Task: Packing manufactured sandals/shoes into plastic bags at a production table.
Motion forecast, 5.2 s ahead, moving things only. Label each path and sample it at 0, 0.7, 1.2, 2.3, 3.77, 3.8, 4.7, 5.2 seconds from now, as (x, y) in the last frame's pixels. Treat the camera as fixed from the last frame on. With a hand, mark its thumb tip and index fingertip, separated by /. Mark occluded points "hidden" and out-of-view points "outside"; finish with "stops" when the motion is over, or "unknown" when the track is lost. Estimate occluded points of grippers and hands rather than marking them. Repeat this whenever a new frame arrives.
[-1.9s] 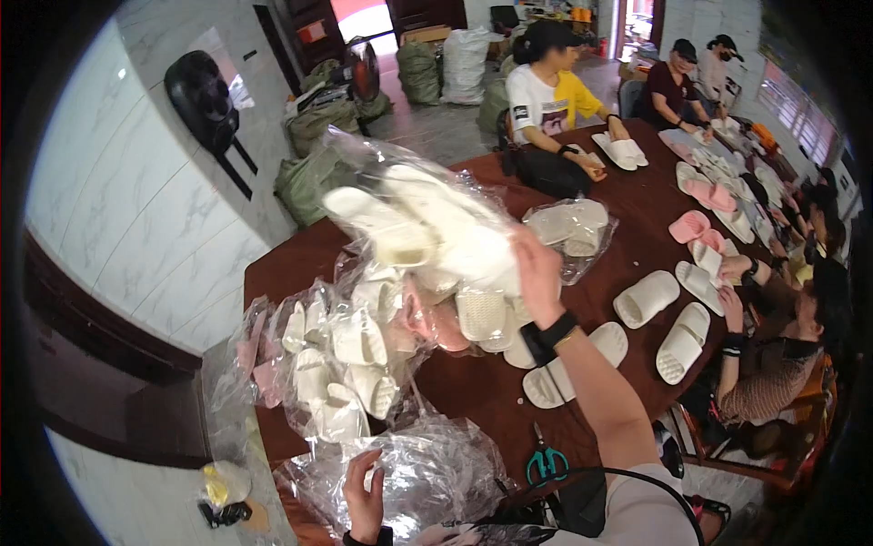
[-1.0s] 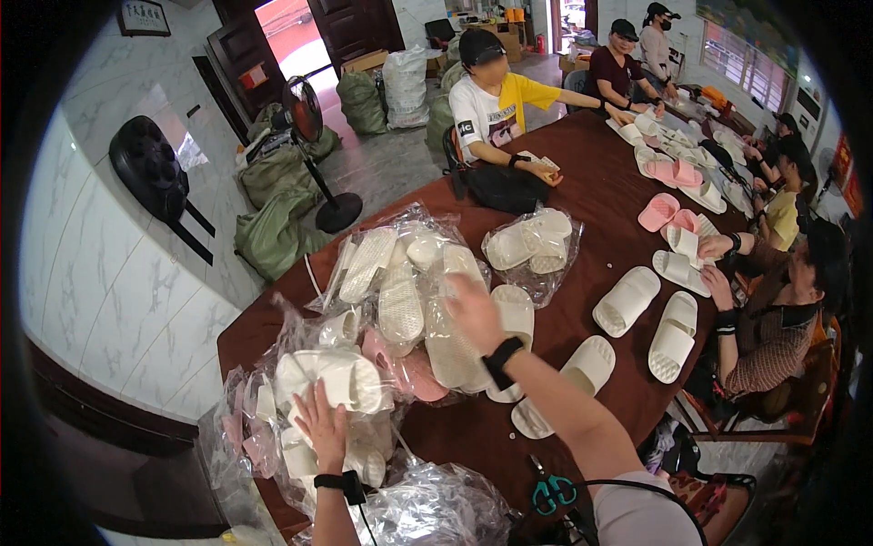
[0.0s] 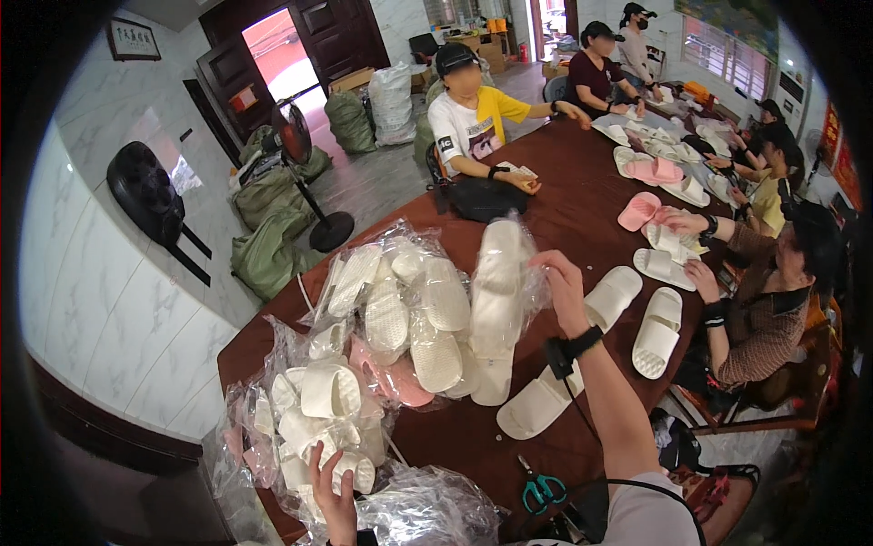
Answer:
pair of white slippers: (499, 284) (399, 545) (401, 537) (389, 534) (396, 544) (396, 545) outside outside
clear plastic bag: (507, 284) (409, 543) (405, 541) (395, 536) (407, 534) (407, 535) (401, 537) outside
left hand: (348, 473)/(339, 454) outside outside outside outside outside outside outside
right hand: (547, 273)/(534, 267) (436, 526)/(434, 531) (477, 508)/(479, 483) (455, 509)/(455, 494) (434, 511)/(437, 514) (436, 512)/(438, 516) (435, 519)/(444, 509) (471, 490)/(480, 485)

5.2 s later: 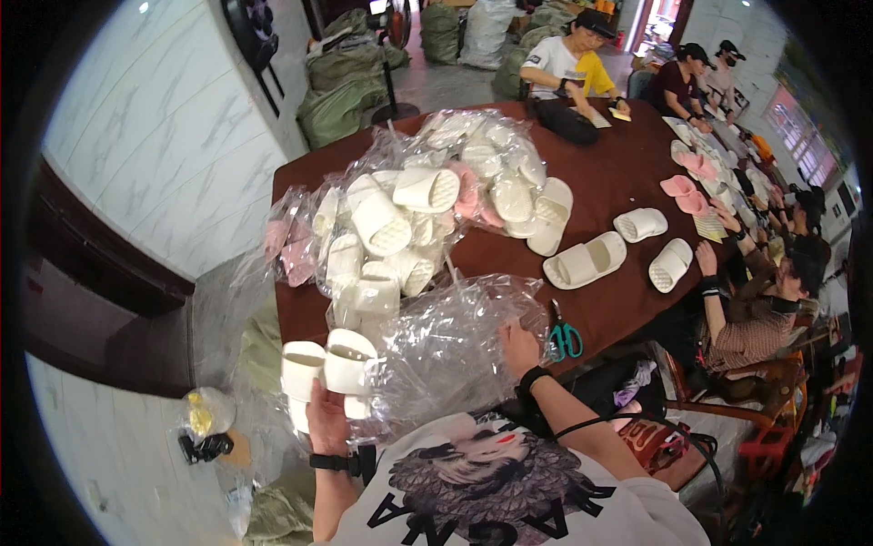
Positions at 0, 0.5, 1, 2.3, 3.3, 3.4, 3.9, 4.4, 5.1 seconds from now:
pair of white slippers: (329, 375) (403, 356) (408, 355) (425, 350) (428, 351) (426, 354) (416, 348) (423, 348) (422, 345)
clear plastic bag: (423, 362) (298, 433) (298, 433) hidden hidden hidden hidden hidden hidden
teal-handled scissors: (563, 334) (563, 334) (563, 334) (557, 335) (476, 379) (471, 381) (447, 363) (564, 321) (576, 335)
left hand: (317, 382)/(322, 369) (424, 370)/(413, 357) (429, 356)/(420, 347) (418, 378)/(419, 374) (415, 374)/(413, 370) (414, 377)/(412, 373) (387, 368)/(384, 369) (343, 349)/(350, 344) (417, 346)/(414, 346)
right hand: (502, 328)/(509, 328) (480, 336)/(487, 336) (486, 344)/(476, 324) (559, 339)/(564, 318) (480, 397)/(477, 370) (481, 393)/(476, 362) (458, 372)/(453, 356) (563, 323)/(572, 314) (432, 338)/(432, 317)

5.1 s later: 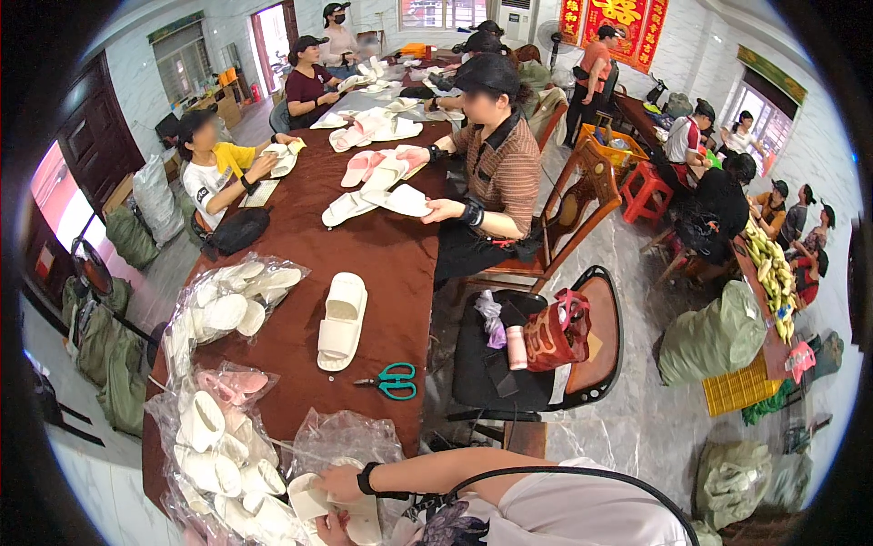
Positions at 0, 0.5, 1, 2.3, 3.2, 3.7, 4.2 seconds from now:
pair of white slippers: (334, 505) (293, 487) (310, 438) (286, 315) (335, 411) (334, 245) (358, 242)
left hand: (332, 511)/(333, 511) (328, 526)/(313, 514) (320, 469)/(308, 458) outside (368, 435)/(346, 426) (381, 528)/(357, 529) (377, 534)/(349, 543)
right hand: (332, 494)/(315, 483) (305, 472)/(296, 460) (338, 415)/(334, 409) (325, 282)/(318, 284) (378, 388)/(367, 383) (360, 231)/(358, 221) (344, 447)/(316, 447)

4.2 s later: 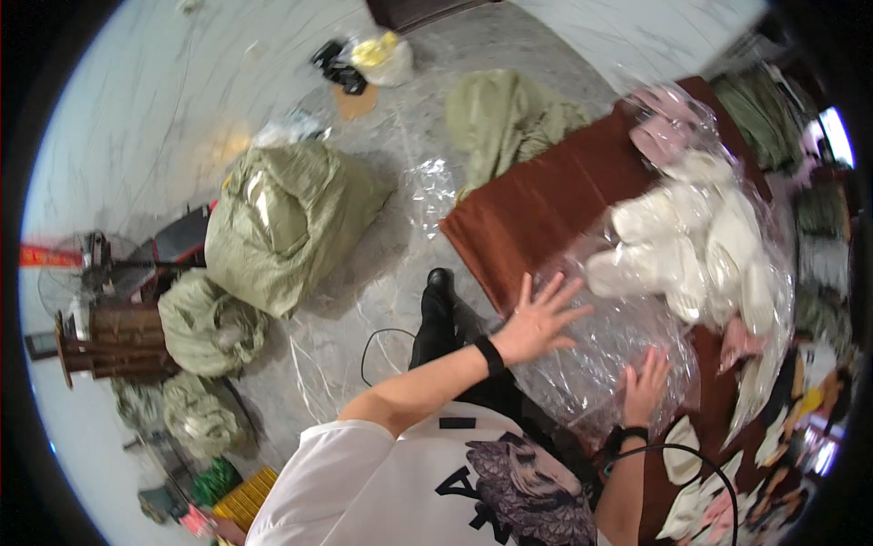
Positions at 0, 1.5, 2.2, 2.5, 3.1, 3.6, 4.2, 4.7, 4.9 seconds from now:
clear plastic bag: (428, 194) (401, 169) (648, 387) (635, 378) (638, 380) (657, 397) (646, 425) (656, 447) (634, 423)
left hand: (566, 341)/(586, 306) (376, 164)/(375, 168) (606, 343)/(620, 356) (579, 328)/(584, 335) (581, 313)/(596, 311) (681, 350)/(714, 333) (670, 404)/(688, 401) (674, 443)/(689, 437) (642, 373)/(652, 359)
right hand: (632, 371)/(655, 349) (613, 369)/(632, 367) (678, 416)/(691, 405) (674, 413)/(670, 399) (634, 444)/(648, 443) (619, 456)/(647, 441) (613, 464)/(639, 449) (649, 464)/(664, 466) (635, 475)/(643, 476)

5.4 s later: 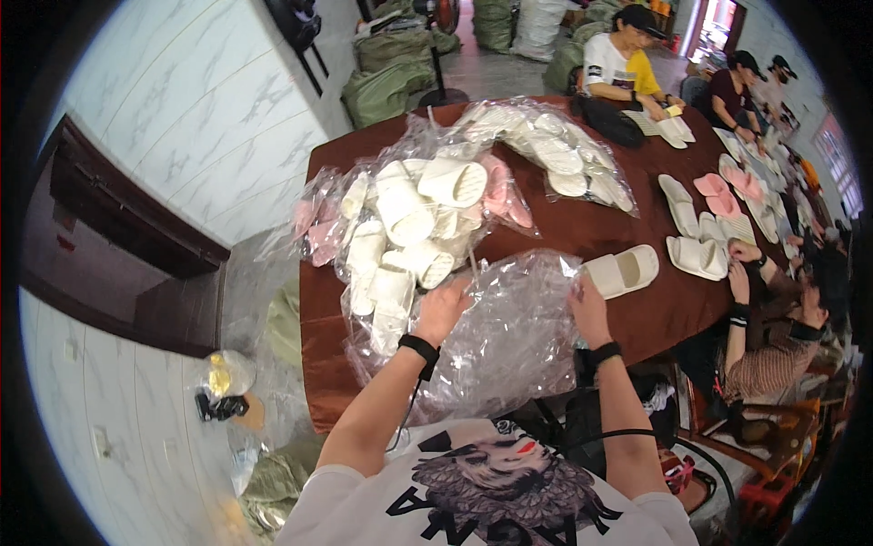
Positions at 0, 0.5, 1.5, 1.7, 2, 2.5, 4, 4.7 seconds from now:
clear plastic bag: (507, 328) (477, 330) (461, 353) (461, 353) (461, 353) hidden hidden hidden
pair of white slippers: (383, 300) (387, 298) (392, 294) (393, 294) (334, 263) (471, 330) (467, 328) (457, 335)
clear plastic bag: (383, 306) (387, 303) (392, 299) (394, 299) (333, 264) (473, 329) (474, 327) (473, 335)
left hand: (474, 301)/(467, 281) (408, 308)/(387, 293) (390, 316)/(371, 305) (365, 284)/(354, 286) (326, 257)/(318, 254) (432, 372)/(420, 350) (425, 353)/(434, 343) (449, 362)/(454, 344)
right hand: (569, 299)/(579, 294) (550, 270)/(552, 249) (506, 354)/(498, 319) (506, 358)/(498, 325) (507, 357)/(501, 321) (511, 363)/(507, 327) (516, 344)/(512, 321) (533, 329)/(533, 312)

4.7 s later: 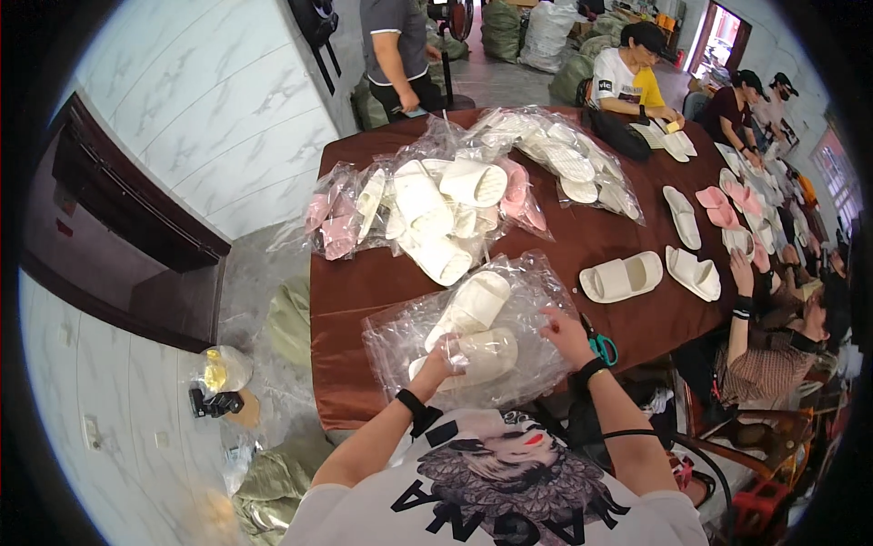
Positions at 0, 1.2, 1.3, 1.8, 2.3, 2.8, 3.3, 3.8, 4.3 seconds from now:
pair of white slippers: (468, 334) (432, 343) (426, 348) (440, 353) (457, 360) (452, 357) (414, 354) (442, 338) (425, 341)
clear plastic bag: (484, 334) (471, 334) (464, 338) (483, 335) (485, 340) (488, 338) (493, 334) (513, 324) (519, 329)
left hand: (462, 361)/(467, 343) (433, 347)/(435, 342) (432, 354)/(435, 349) (443, 358)/(444, 360) (459, 366)/(458, 364) (457, 362)/(461, 362) (412, 349)/(416, 353) (455, 350)/(451, 345) (437, 346)/(429, 345)
right hand: (544, 330)/(544, 313) (522, 327)/(519, 327) (513, 330)/(511, 327) (538, 283)/(541, 284) (515, 313)/(523, 308) (527, 309)/(527, 307) (566, 291)/(567, 290) (553, 295)/(556, 293) (533, 348)/(531, 332)

